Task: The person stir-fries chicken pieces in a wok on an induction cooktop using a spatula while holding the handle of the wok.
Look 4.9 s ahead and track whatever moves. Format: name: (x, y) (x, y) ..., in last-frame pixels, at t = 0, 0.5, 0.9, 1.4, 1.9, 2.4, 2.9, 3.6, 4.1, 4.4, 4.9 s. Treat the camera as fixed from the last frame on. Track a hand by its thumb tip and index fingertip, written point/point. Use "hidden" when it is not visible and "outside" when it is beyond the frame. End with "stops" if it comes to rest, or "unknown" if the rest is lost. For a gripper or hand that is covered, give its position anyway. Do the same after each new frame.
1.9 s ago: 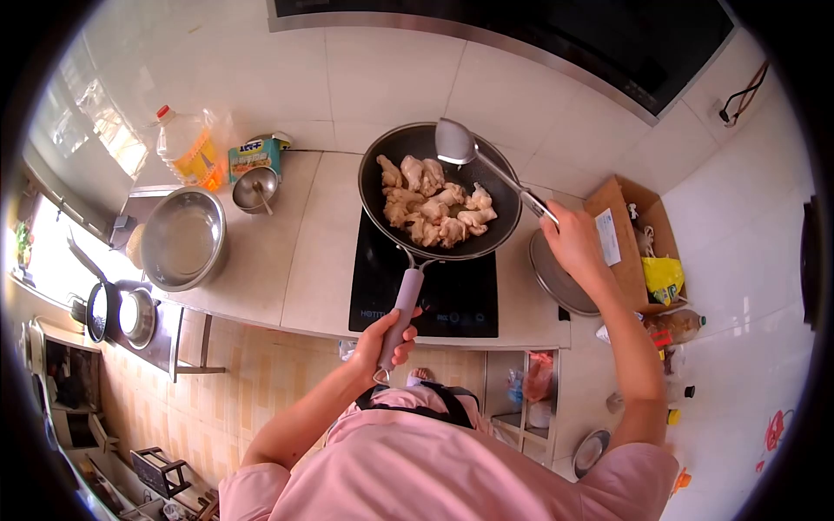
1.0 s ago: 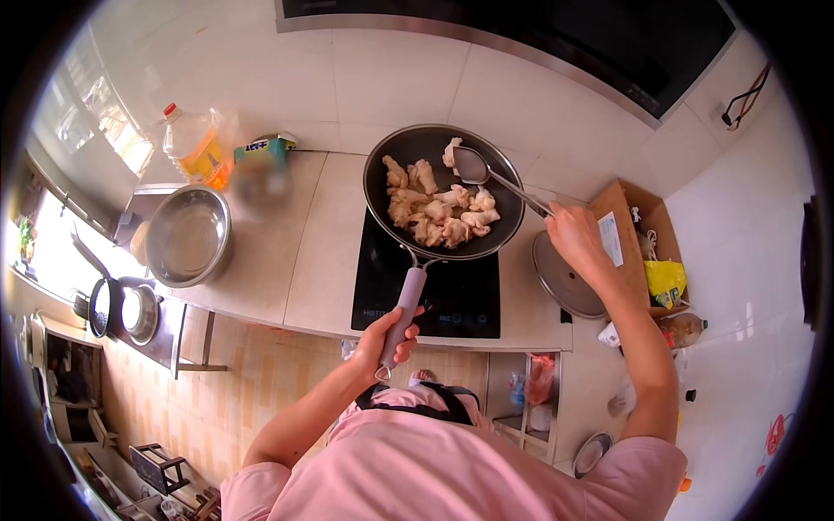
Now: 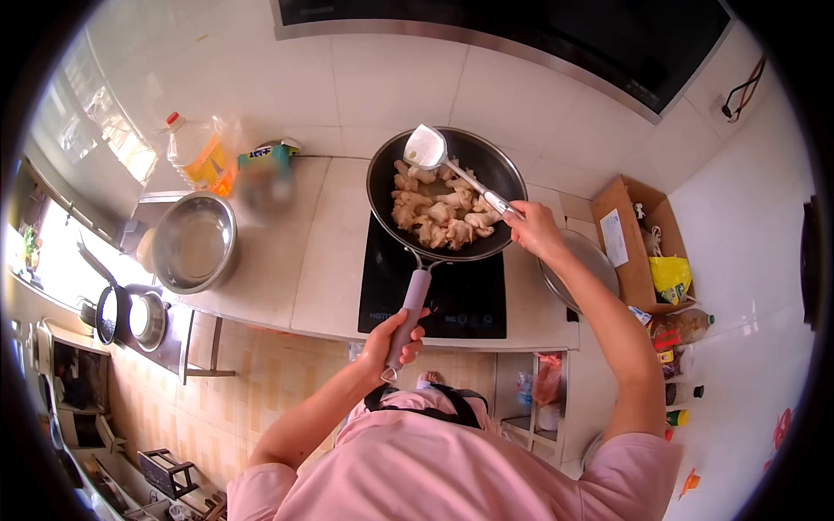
black wok with lilac handle: (447, 194) (446, 195) (445, 196) (446, 196) (443, 195) (445, 194) (467, 203) (466, 208) stops
long metal spatula: (467, 178) (498, 192) (474, 168) (462, 184) (506, 206) (503, 219) (520, 215) (525, 204) (519, 209) (510, 221) (522, 225)
pile of chicken pieces: (440, 208) (441, 209) (444, 204) (445, 206) (440, 205) (439, 202) (463, 212) (454, 214) (448, 213) (447, 215) (450, 219)
right hand: (507, 213)/(509, 221) (557, 235)/(562, 229) (524, 211)/(529, 203) (517, 224)/(525, 211) (554, 245)/(560, 240) (547, 267)/(548, 278) (569, 260)/(571, 246) (571, 248)/(577, 234) (557, 250)/(563, 246) (550, 250)/(554, 262) (576, 272)/(578, 265)

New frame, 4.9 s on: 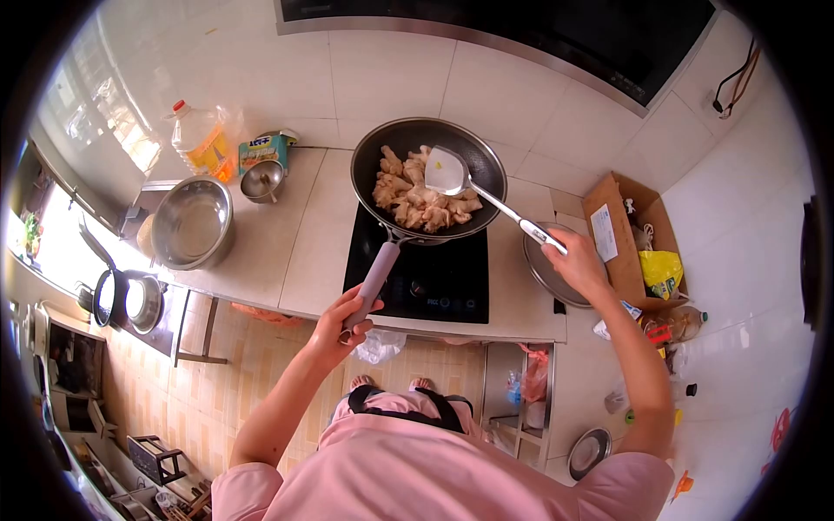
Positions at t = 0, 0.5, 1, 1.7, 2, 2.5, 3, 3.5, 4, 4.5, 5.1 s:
long metal spatula: (493, 201) (479, 208) (505, 186) (480, 190) (472, 209) (465, 197) (463, 174) (467, 174) (467, 193) (473, 181) (501, 205)
right hand: (548, 247)/(550, 240) (547, 240)/(543, 223) (560, 230)/(561, 213) (527, 226)/(533, 222) (518, 230)/(524, 243) (521, 234)/(527, 239) (515, 209)/(519, 201) (522, 214)/(524, 200) (527, 230)/(526, 213) (530, 216)/(532, 206) (565, 251)/(569, 237)

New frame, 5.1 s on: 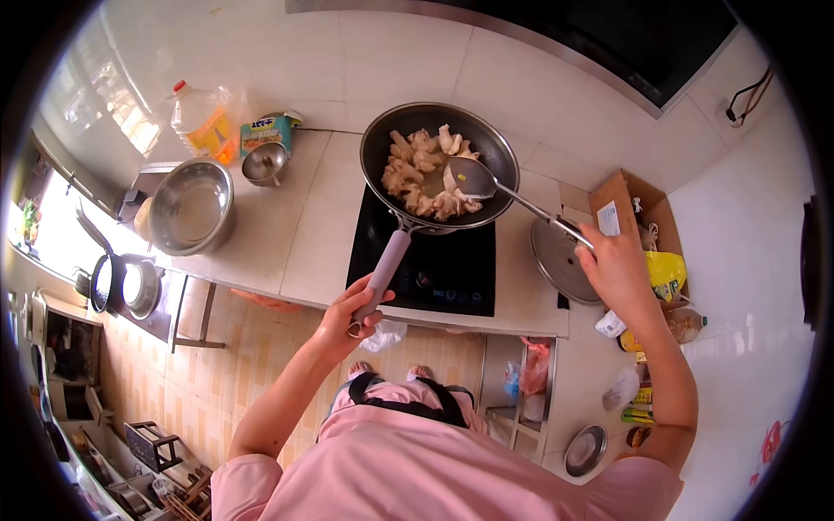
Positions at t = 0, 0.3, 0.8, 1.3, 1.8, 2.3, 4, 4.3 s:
long metal spatula: (521, 201) (505, 209) (486, 202) (513, 158) (509, 196) (482, 224) (476, 206) (486, 200)
pile of chicken pieces: (431, 173) (422, 168) (427, 166) (457, 177) (440, 169) (435, 163) stops
right hand: (584, 252)/(588, 237) (558, 238)/(566, 249) (539, 239)/(544, 248) (565, 197)/(565, 190) (568, 238)/(571, 226) (549, 250)/(552, 260) (533, 245)/(533, 239) (539, 243)/(540, 246)

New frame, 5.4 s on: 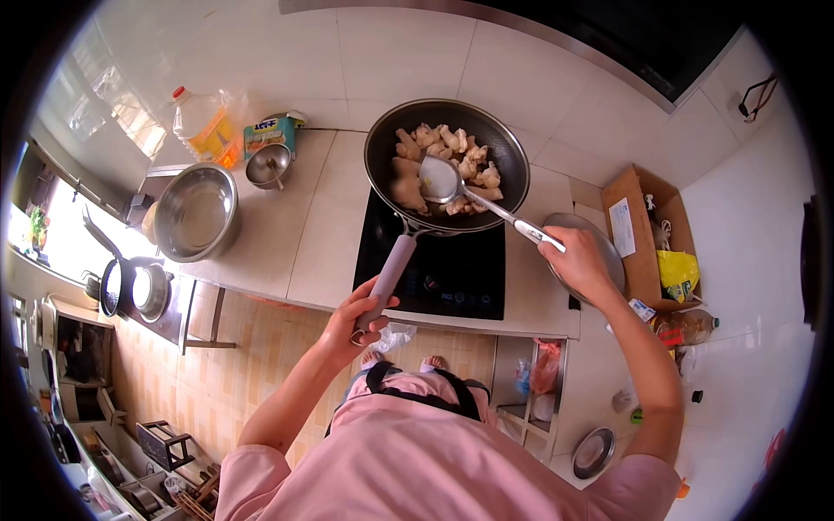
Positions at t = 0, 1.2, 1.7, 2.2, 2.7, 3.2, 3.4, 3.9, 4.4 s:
long metal spatula: (489, 206) (456, 186) (486, 210) (538, 187) (502, 198) (521, 219) (506, 226) (546, 192) (553, 202)
right hand: (546, 244)/(549, 243) (520, 235)/(521, 216) (556, 252)/(557, 236) (600, 234)/(600, 212) (567, 237)/(566, 226) (586, 234)/(584, 242) (579, 241)/(582, 251) (599, 231)/(596, 231) (618, 249)/(616, 228)

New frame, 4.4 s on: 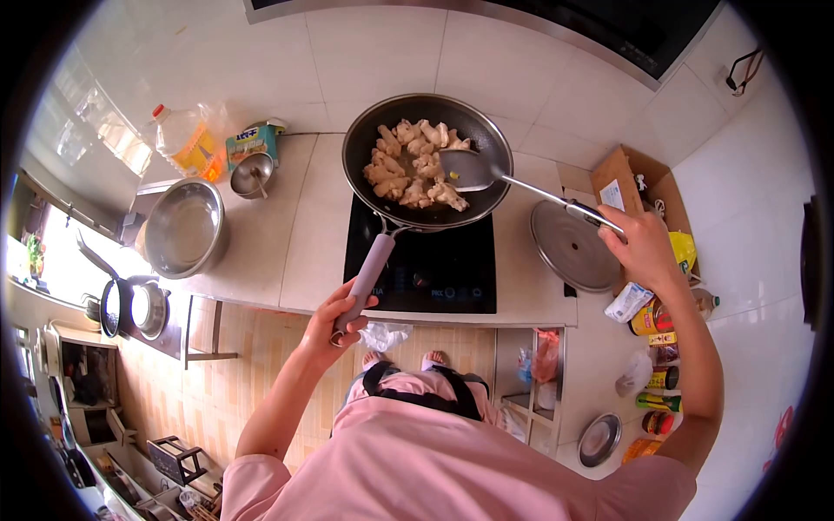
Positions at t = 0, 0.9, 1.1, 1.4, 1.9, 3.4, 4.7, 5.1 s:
long metal spatula: (532, 189) (510, 165) (509, 154) (495, 159) (521, 180) (485, 167) (489, 130) (472, 133)
right hand: (604, 233)/(601, 211) (586, 208)/(582, 183) (570, 201)/(569, 181) (552, 203)/(552, 184) (579, 217)/(581, 199) (525, 191)/(526, 202) (548, 172)/(551, 155) (544, 165)/(522, 142)

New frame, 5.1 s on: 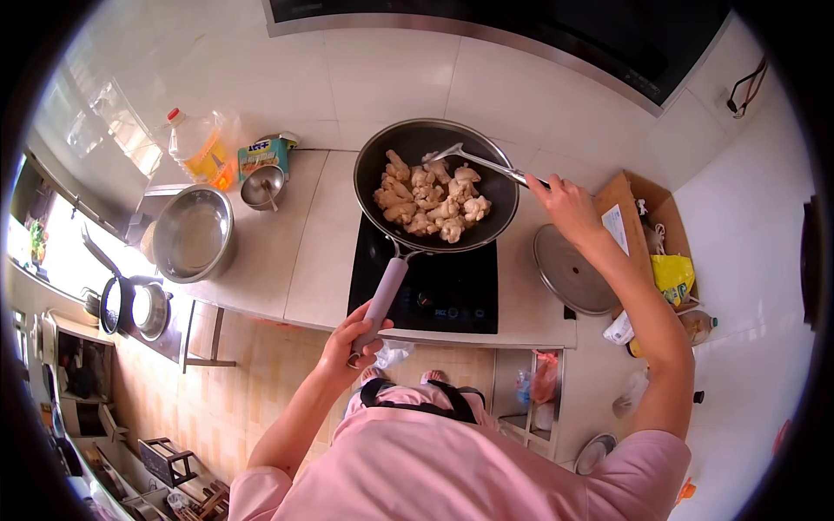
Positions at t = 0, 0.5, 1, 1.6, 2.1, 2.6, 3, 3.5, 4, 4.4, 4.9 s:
long metal spatula: (482, 162) (472, 157) (466, 171) (457, 171) (487, 165) (525, 173) (530, 203) (480, 225) (572, 136) (510, 193) (485, 192)
left hand: (369, 320)/(379, 300) (358, 321)/(372, 298) (362, 321)/(374, 299) (362, 321)/(374, 299) (362, 321)/(375, 299) (363, 319)/(376, 300) (363, 320)/(375, 300) (371, 322)/(381, 300) (395, 335)/(400, 307) (394, 332)/(398, 304) (410, 336)/(408, 307)
right hand: (549, 194)/(530, 172) (548, 178)/(521, 158) (548, 198)/(522, 178) (523, 201)/(516, 178) (546, 201)/(542, 180) (578, 223)/(577, 203) (596, 245)/(592, 224) (566, 266)/(563, 245) (581, 248)/(588, 242) (546, 269)/(553, 258) (524, 256)/(526, 227)

